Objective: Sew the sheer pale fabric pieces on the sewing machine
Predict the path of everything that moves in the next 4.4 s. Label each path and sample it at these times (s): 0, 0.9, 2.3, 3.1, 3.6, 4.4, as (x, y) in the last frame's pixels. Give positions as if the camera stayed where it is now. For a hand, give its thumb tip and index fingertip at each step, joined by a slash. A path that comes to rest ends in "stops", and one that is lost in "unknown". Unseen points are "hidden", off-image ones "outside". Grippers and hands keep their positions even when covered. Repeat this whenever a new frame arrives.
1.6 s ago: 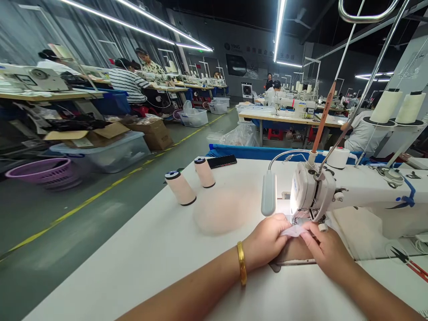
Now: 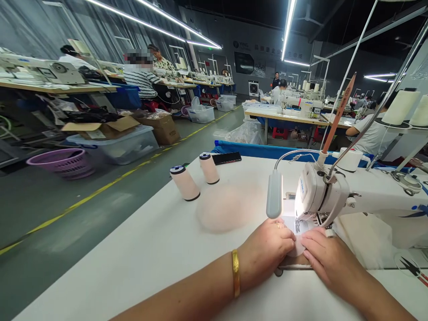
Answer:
sheer pale pink fabric piece: (299, 243) (297, 236) (301, 257) (301, 257) (299, 252) (297, 232)
left hand: (287, 244)/(287, 258) (288, 234)/(290, 244) (294, 250)/(294, 257) (293, 258)/(297, 270) (290, 254)/(296, 265) (291, 233)/(292, 245)
right hand: (308, 249)/(299, 250) (308, 243)/(299, 234) (314, 254)/(301, 260) (314, 252)/(301, 255) (315, 255)/(300, 260) (319, 246)/(299, 235)

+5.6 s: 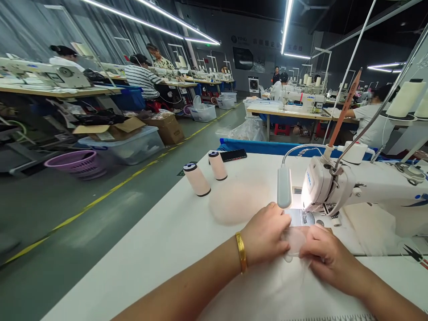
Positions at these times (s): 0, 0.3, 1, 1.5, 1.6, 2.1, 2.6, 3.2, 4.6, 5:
sheer pale pink fabric piece: (296, 250) (300, 250) (303, 251) (306, 255) stops
left hand: (282, 242)/(281, 237) (289, 240)/(291, 234) (310, 235)/(302, 246) (306, 235)/(304, 242) (305, 235)/(303, 242) (309, 242)/(308, 240) (308, 243)/(304, 239) (311, 236)/(303, 241) (313, 238)/(307, 230) (311, 233)/(304, 237)
right hand: (313, 255)/(302, 261) (309, 245)/(314, 255) (306, 235)/(305, 238) (310, 233)/(312, 242) (310, 234)/(313, 243) (310, 236)/(313, 244) (311, 235)/(314, 245) (310, 234)/(313, 244) stops

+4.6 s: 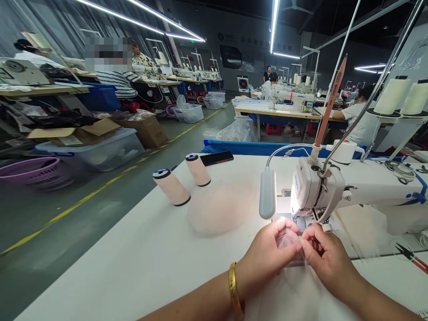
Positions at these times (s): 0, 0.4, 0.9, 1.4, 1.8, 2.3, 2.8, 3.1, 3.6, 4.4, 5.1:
left hand: (304, 247)/(298, 238) (302, 242)/(295, 247) (299, 249)/(292, 247) (300, 249)/(297, 250) (301, 248)/(294, 250) (306, 245)/(294, 248) (301, 248)/(294, 247) (302, 249)/(292, 247) (300, 249)/(291, 253) (305, 249)/(298, 251) (306, 251)/(299, 248)

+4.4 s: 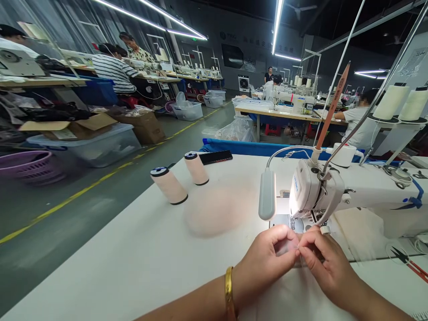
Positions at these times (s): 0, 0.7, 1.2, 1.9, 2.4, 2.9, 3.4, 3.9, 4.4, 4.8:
sheer pale pink fabric piece: (296, 267) (296, 265) (305, 269) (290, 264) (294, 256) (295, 251) (294, 247) (294, 247) (293, 234) (293, 232)
left hand: (302, 251)/(296, 253) (304, 254)/(297, 250) (306, 269)/(298, 269) (284, 249)/(282, 254) (285, 248)/(285, 262) (290, 245)/(293, 253) (288, 240)/(292, 248) (295, 280)/(289, 257) (282, 238)/(289, 237) (287, 235)/(290, 245)
right hand: (304, 248)/(301, 257) (302, 246)/(304, 258) (303, 257)/(304, 262) (295, 241)/(297, 254) (298, 240)/(295, 242) (308, 241)/(293, 242) (310, 238)/(296, 234) (310, 243)/(295, 236) (304, 233)/(298, 238) (303, 235)/(301, 243)

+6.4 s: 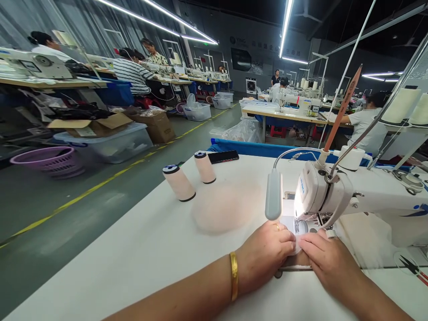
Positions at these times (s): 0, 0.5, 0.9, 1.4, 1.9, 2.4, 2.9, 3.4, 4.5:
sheer pale pink fabric piece: (296, 244) (295, 237) (295, 235) (304, 242) (308, 239) (301, 241) (301, 239) (301, 238) (299, 231)
left hand: (290, 246)/(295, 255) (287, 237)/(291, 247) (296, 252)/(286, 250) (288, 238)/(280, 244) (297, 259)/(297, 259) (292, 256)/(298, 253) (293, 256)/(294, 259) (293, 255)/(294, 262) (291, 240)/(296, 246)
right hand: (315, 247)/(297, 247) (314, 243)/(297, 241) (317, 239)/(300, 232) (325, 229)/(318, 232) (326, 238)/(316, 239) (315, 251)/(299, 248) (315, 248)/(298, 247) (316, 246)/(299, 246) (314, 249)/(298, 251)

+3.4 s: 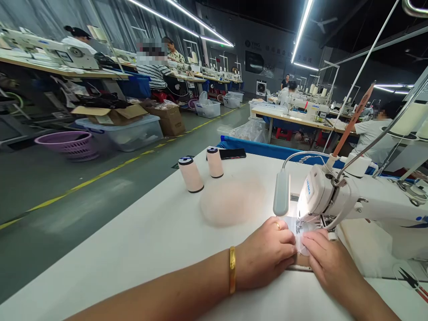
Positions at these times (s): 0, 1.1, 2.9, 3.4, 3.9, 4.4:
sheer pale pink fabric piece: (302, 239) (302, 230) hidden (188, 214) (208, 207) (228, 208)
left hand: (293, 254)/(294, 261) (292, 239)/(296, 246) outside (201, 183)/(209, 190) (200, 185)/(215, 178) (228, 220)/(237, 188)
right hand: (316, 249)/(299, 246) (314, 251)/(298, 252) outside/(215, 282) (229, 199)/(245, 205) (237, 178)/(246, 187) (256, 174)/(260, 172)

